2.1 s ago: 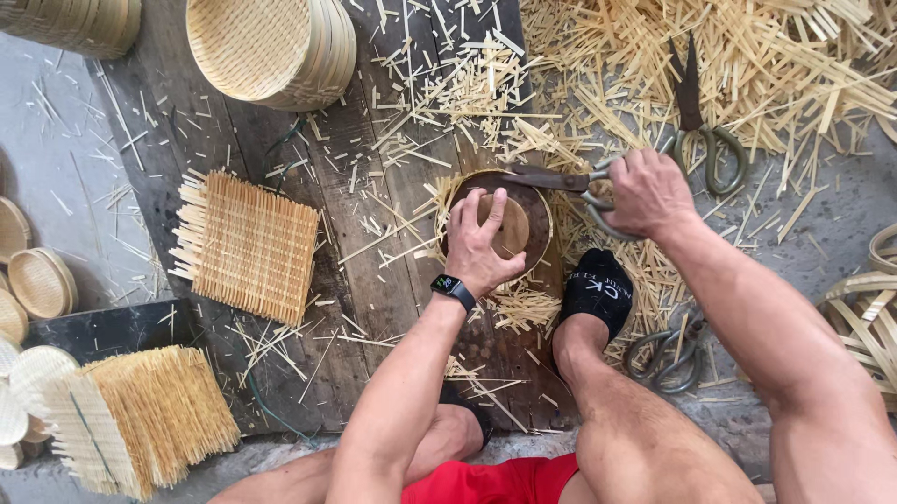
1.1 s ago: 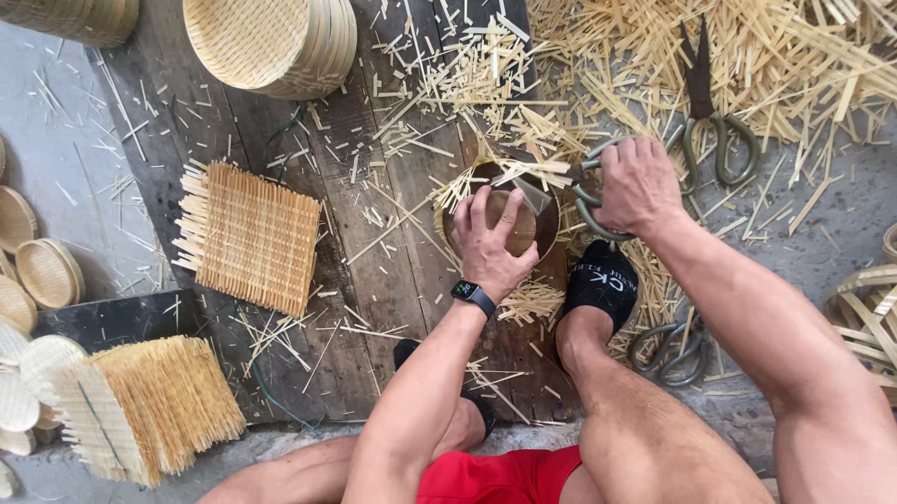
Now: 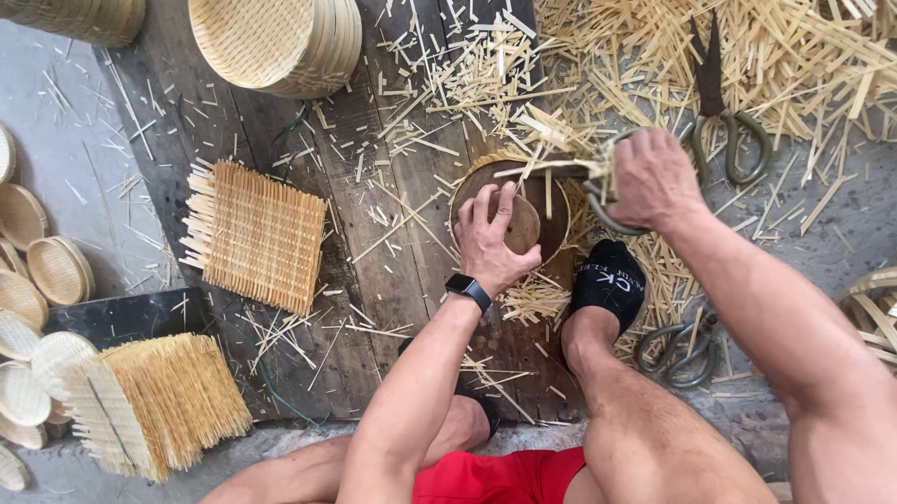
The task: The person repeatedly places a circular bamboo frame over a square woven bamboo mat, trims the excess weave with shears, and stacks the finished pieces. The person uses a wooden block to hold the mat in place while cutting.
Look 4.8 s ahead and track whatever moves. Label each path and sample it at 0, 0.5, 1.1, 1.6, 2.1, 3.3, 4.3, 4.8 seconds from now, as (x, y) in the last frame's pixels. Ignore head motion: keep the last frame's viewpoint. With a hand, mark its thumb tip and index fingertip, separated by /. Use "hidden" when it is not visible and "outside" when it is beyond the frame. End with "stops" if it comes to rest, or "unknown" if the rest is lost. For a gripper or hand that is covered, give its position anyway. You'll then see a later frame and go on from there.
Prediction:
large metal shears: (591, 174) (584, 180) (590, 187) (680, 134) (607, 143) stops
round wooden mold block: (512, 220) (510, 225) (508, 230) (517, 230) (524, 237) (517, 212) (593, 236) (579, 244)
round woven bamboo tray: (510, 217) (508, 224) (506, 230) (515, 230) (523, 236) (519, 212) (448, 217) (473, 214)
left hand: (533, 253)/(513, 184) (516, 268)/(532, 205) (506, 275)/(540, 218) (525, 228)/(496, 175) (522, 179)/(509, 177) (494, 254)/(497, 249) (381, 231)/(407, 226) (448, 272)/(456, 244)
right hand: (604, 184)/(633, 156) (600, 182)/(625, 155) (627, 188)/(643, 182) (663, 179)/(702, 158) (565, 219)/(571, 217) (558, 237)/(557, 242) (634, 258)/(601, 242) (618, 258)/(589, 238)

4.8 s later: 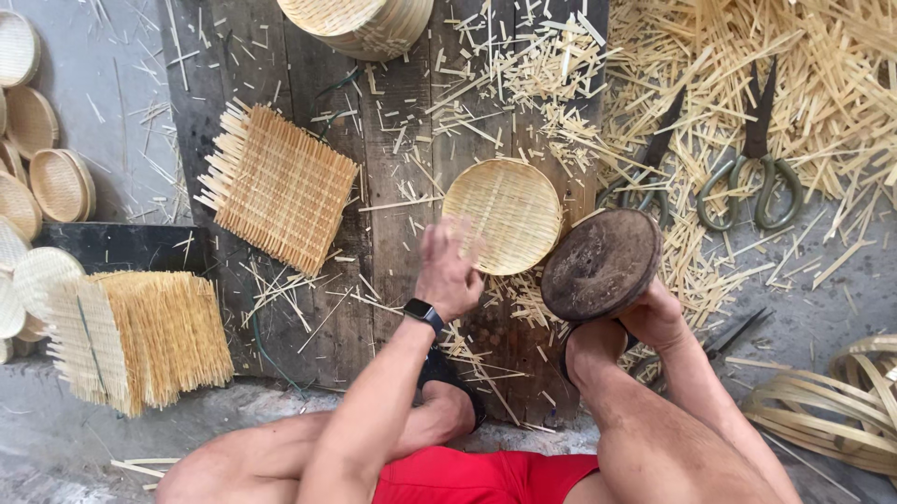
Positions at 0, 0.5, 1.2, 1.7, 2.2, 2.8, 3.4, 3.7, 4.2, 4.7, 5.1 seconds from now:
round wooden mold block: (601, 265) (606, 263) (603, 265) (533, 203) (526, 203) hidden hidden hidden hidden hidden hidden
round woven bamboo tray: (502, 216) outside outside outside stops
woven bamboo mat: (282, 188) (282, 188) (282, 188) (279, 171) (278, 155) (526, 214) (517, 242) stops
bamboo hoop: hidden hidden hidden hidden hidden hidden hidden hidden (871, 282) (887, 296) (646, 433)
bunch of coiled bamboo hoops: hidden hidden hidden hidden hidden hidden outside outside (887, 261) (878, 241) (878, 241)
left hand: (465, 267)/(480, 241) (358, 31)/(369, 22) (365, 12)/(378, 4) (342, 210)/(291, 172) (286, 194)/(286, 183) (467, 222)/(441, 203) (421, 226)/(400, 205) (377, 228)/(359, 214) (391, 227)/(377, 208) (595, 299)/(596, 265) (528, 230)/(568, 326)
right hand: (636, 285)/(609, 261) (644, 283)/(617, 266) (641, 279)/(616, 263) (580, 214)/(561, 216) (587, 229)/(590, 216) (580, 218)/(588, 213) (739, 209)/(769, 202) outside (803, 314)/(812, 308) (862, 330)/outside (564, 357)/(571, 340)

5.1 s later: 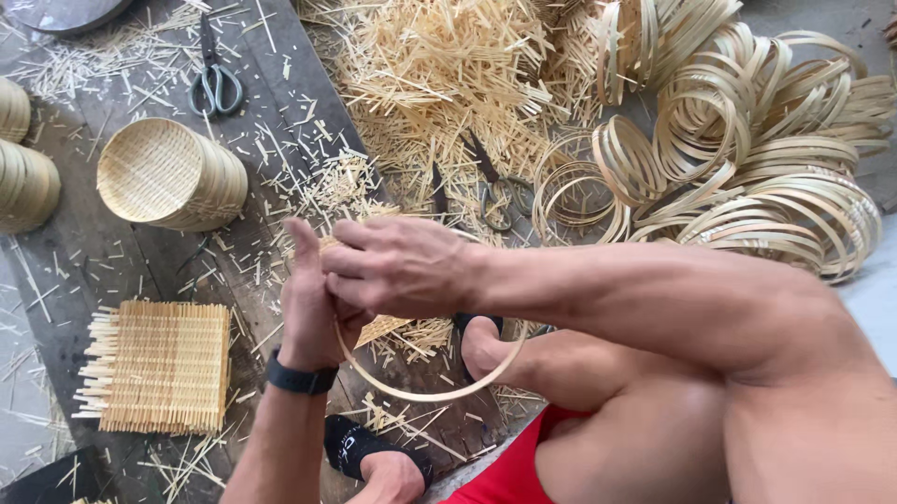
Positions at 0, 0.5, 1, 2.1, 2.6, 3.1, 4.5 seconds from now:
woven bamboo mat: (378, 322) (378, 322) (378, 322) (378, 322) (378, 322) (378, 322) (372, 274)
bamboo hoop: (432, 315) (307, 226) (359, 295) (373, 269) (377, 270) (376, 270) (378, 277)
left hand: (290, 226)/(352, 275) (214, 263)/(247, 255) (292, 256)/(283, 287) (330, 288)/(322, 284) (336, 290)/(329, 288) (337, 289)/(332, 291) (374, 245)/(361, 239)
right hand: (353, 290)/(345, 273) (376, 165)/(359, 191) (360, 220)/(394, 234) (408, 244)/(412, 236) (414, 244)/(418, 236) (412, 244)/(415, 237) (387, 194)/(386, 192)

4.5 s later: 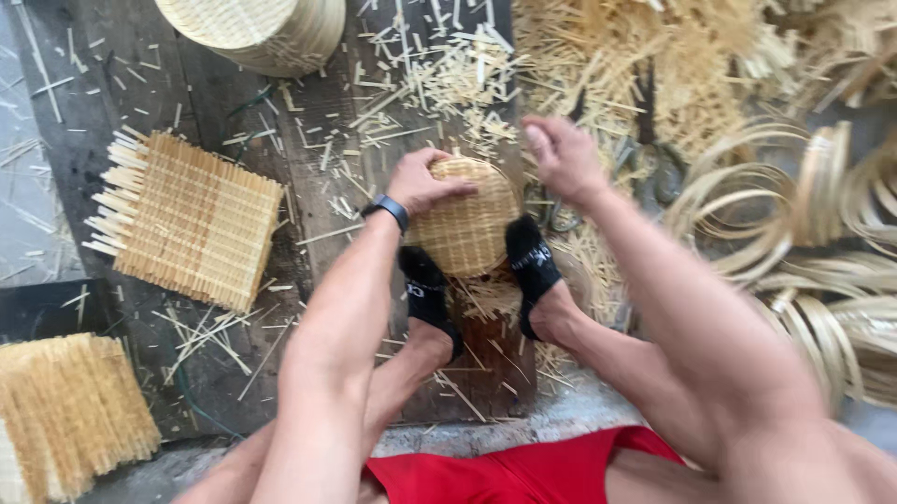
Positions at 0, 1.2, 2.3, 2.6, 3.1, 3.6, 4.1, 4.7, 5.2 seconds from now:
large metal shears: (568, 175) (599, 225) (556, 203) (544, 188) (545, 185) (556, 186) (575, 178) (536, 188) (536, 190)
left hand: (475, 180)/(456, 162) (499, 252)/(480, 184) (504, 243)/(481, 189) (499, 256)/(492, 198) (482, 264)/(478, 198) (491, 253)/(482, 191) (493, 244)/(444, 189) (495, 251)/(485, 199) (476, 266)/(498, 214)
right hand: (524, 128)/(518, 121) (581, 241)/(591, 260) (570, 210)/(589, 208) (548, 199)/(578, 186) (561, 187)/(580, 188) (571, 195)/(585, 182) (573, 200)/(604, 169) (545, 206)/(574, 181) (543, 191)/(570, 182)

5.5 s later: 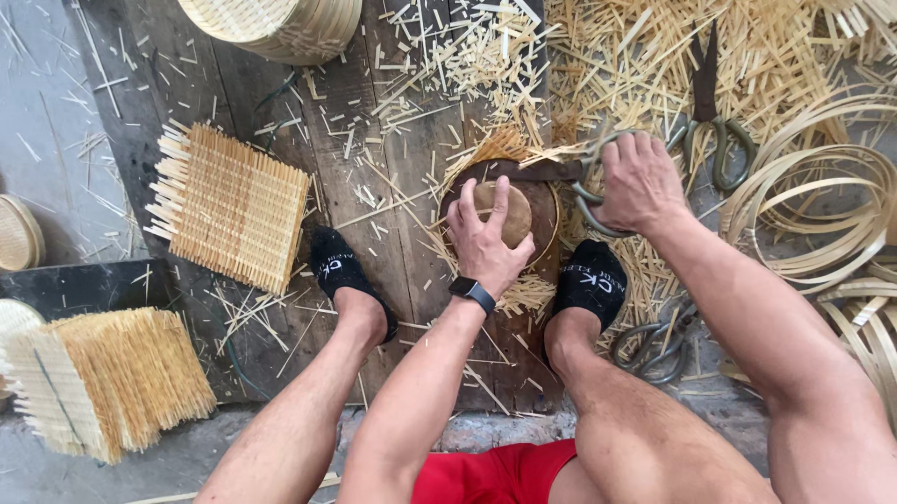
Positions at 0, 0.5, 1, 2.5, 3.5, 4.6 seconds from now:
large metal shears: (579, 172) (568, 174) (570, 176) (646, 128) stops
round wooden mold block: (502, 213) (501, 220) (497, 222) (511, 237) (502, 199) (587, 223)
woven bamboo mat: (499, 209) (500, 218) (496, 221) (512, 236) (499, 199) (471, 202)
bamboo hoop: (500, 211) (500, 220) (496, 222) (512, 236) (499, 199) (471, 202)
left hand: (530, 237)/(506, 175) (509, 259)/(527, 195) (513, 262)/(535, 206) (461, 232)/(458, 228) (471, 246)/(460, 219) (438, 259)/(443, 233)
right hand: (584, 192)/(626, 157) (593, 191)/(619, 160) (599, 180)/(619, 159) (564, 235)/(568, 233) (557, 218)/(574, 199) (619, 246)/(599, 210)

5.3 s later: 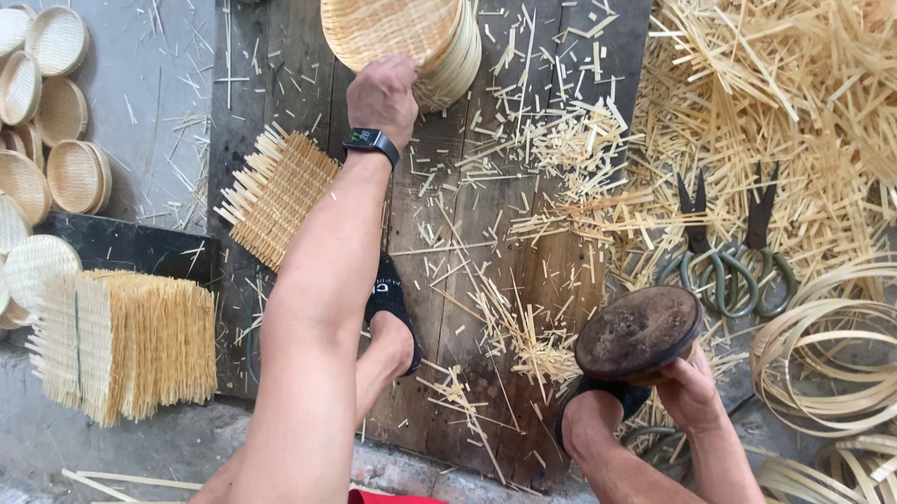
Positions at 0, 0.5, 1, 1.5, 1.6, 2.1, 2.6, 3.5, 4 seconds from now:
round wooden mold block: (638, 333) (598, 298) (574, 276) (531, 270) hidden hidden hidden hidden hidden
woven bamboo mat: (390, 24) (388, 29) (391, 52) stops
bamboo hoop: (390, 24) (389, 29) (391, 43) stops
woven bamboo mat: (276, 193) (276, 193) (303, 199) (431, 211) (509, 268) (534, 277) (538, 299) stops
bamboo hoop: hidden hidden hidden hidden hidden hidden hidden outside (739, 492)
left hand: (404, 69)/(415, 60) (410, 88)/(396, 42) (340, 248)/(327, 227) (410, 245)/(413, 254) (497, 310)/(508, 304) (478, 275)/(474, 265) (439, 274)/(418, 254) (661, 322)/(669, 292) (636, 357)/(661, 364)
right hand: (668, 362)/(654, 323) (631, 316)/(619, 303) (639, 290)/(615, 286) (627, 285)/(605, 280) (623, 283)/(600, 281) (582, 293)/(592, 284) (764, 326)/(789, 326) outside (719, 435)/(741, 406)

